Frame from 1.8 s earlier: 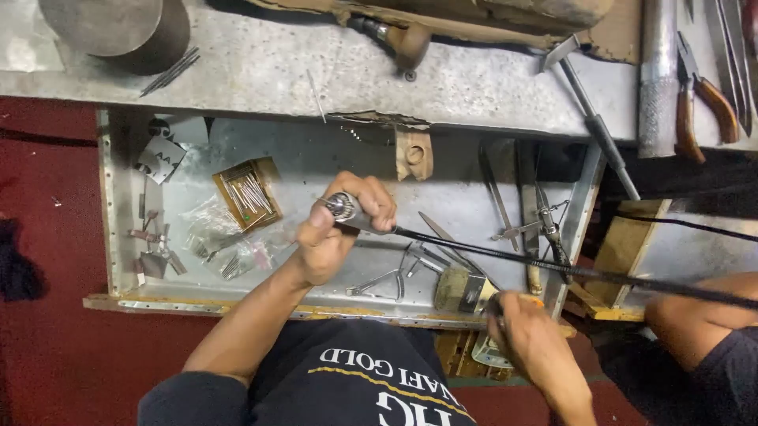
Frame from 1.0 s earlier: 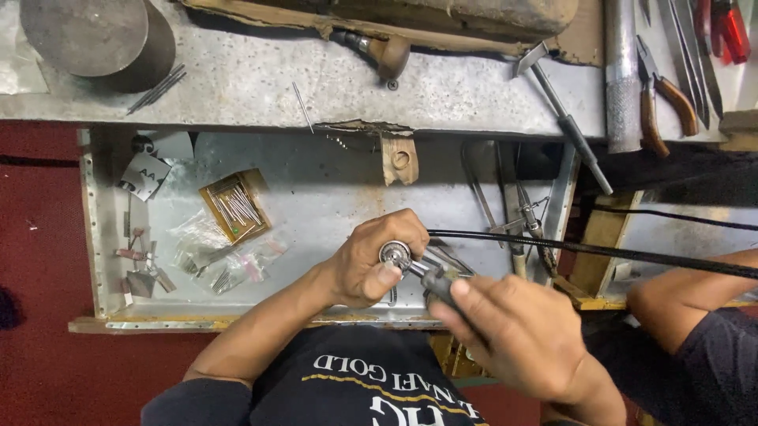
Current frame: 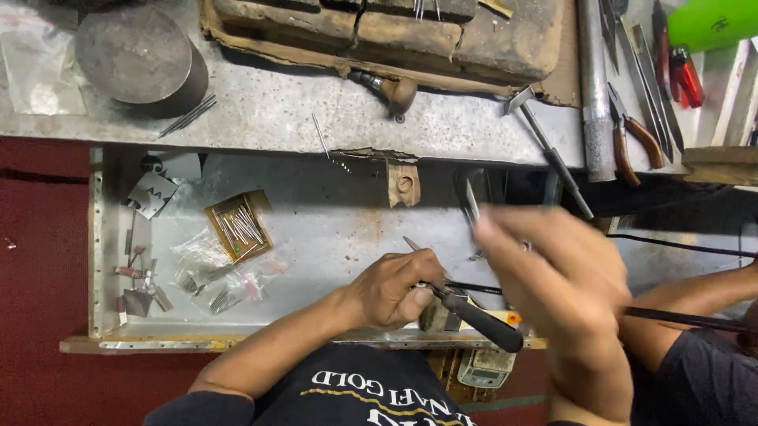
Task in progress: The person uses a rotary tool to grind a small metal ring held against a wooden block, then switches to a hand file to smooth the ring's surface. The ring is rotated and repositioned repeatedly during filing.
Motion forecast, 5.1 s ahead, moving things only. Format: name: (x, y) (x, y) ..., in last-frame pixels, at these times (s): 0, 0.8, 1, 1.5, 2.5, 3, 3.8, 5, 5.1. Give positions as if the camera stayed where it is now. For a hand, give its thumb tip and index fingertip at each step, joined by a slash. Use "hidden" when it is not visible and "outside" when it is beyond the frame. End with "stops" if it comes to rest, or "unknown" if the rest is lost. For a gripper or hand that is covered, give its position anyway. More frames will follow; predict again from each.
silver rotary tool handpiece: (422, 288) (395, 304) (403, 283) (422, 280) (464, 312) (432, 260) (498, 271) (440, 253) (443, 253)
small metal ring: (405, 185) (405, 185) (405, 185) (405, 185) (405, 185) (405, 185) (387, 190) (379, 183) (379, 184)
dark-handled chuck key: (481, 321) (455, 335) (460, 311) (472, 323) (495, 346) hidden hidden hidden hidden
thin metal burr bit: (321, 136) (364, 199) (377, 217) hidden hidden (383, 255) (461, 228) (398, 209) (399, 211)
thin metal burr bit: (471, 199) (451, 141) stops
left hand: (427, 290)/(437, 282) (402, 303)/(413, 295) (405, 287)/(417, 273) (425, 289)/(418, 254) (486, 344)/(477, 321) (414, 258)/(429, 250) (390, 192)/(387, 184) (376, 187)/(375, 176) (376, 187)/(377, 178)
right hand: (486, 232)/(473, 230) (314, 149)/(302, 145) (382, 220)/(382, 217) (432, 275)/(430, 259) (474, 352)/(496, 340) (466, 268)/(473, 257) (503, 287)/(491, 251) (410, 257)/(430, 227) (414, 255)/(431, 227)

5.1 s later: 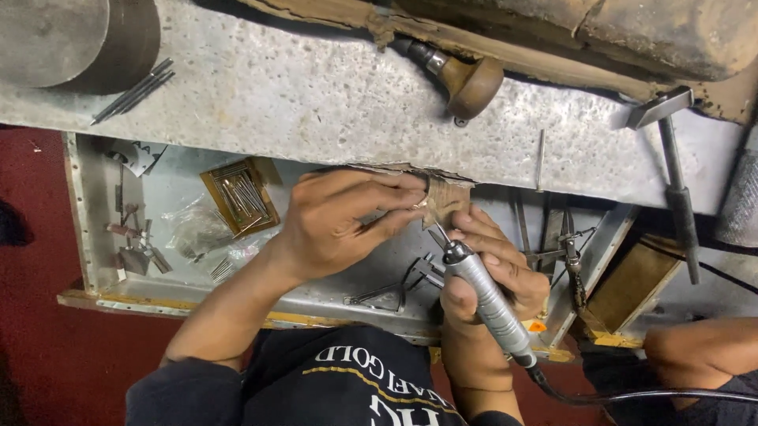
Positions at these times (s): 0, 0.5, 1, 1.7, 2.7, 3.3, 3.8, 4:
silver rotary tool handpiece: (489, 302) (478, 296) (478, 295) (474, 292) (472, 287) stops
thin metal burr bit: (441, 228) (434, 223) (435, 221) (432, 216) stops
right hand: (451, 295)/(481, 261) (438, 286)/(463, 259) (441, 284)/(466, 258) (435, 268)/(465, 248) (434, 264)/(466, 249) (431, 267)/(463, 251) stops

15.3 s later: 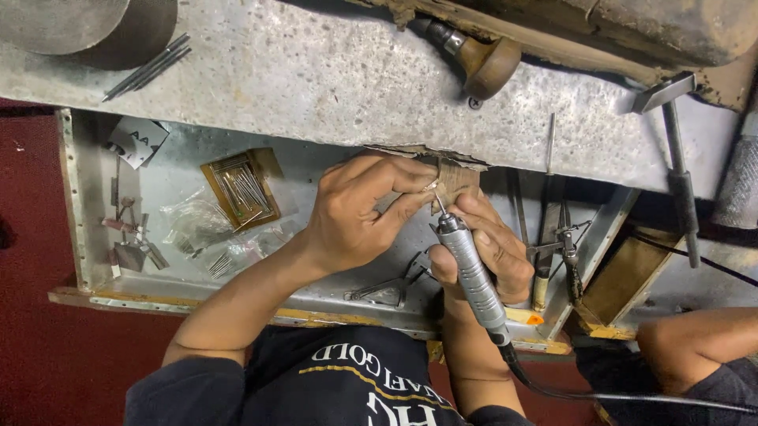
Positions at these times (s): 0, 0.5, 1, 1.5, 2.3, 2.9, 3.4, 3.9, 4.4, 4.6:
right hand: (425, 259)/(467, 240) (423, 262)/(470, 241) (422, 262)/(467, 241) (425, 263)/(469, 242) (426, 265)/(471, 241) (427, 259)/(469, 238) (426, 264)/(467, 242) (440, 268)/(476, 242) (433, 268)/(473, 244) (430, 264)/(472, 245)

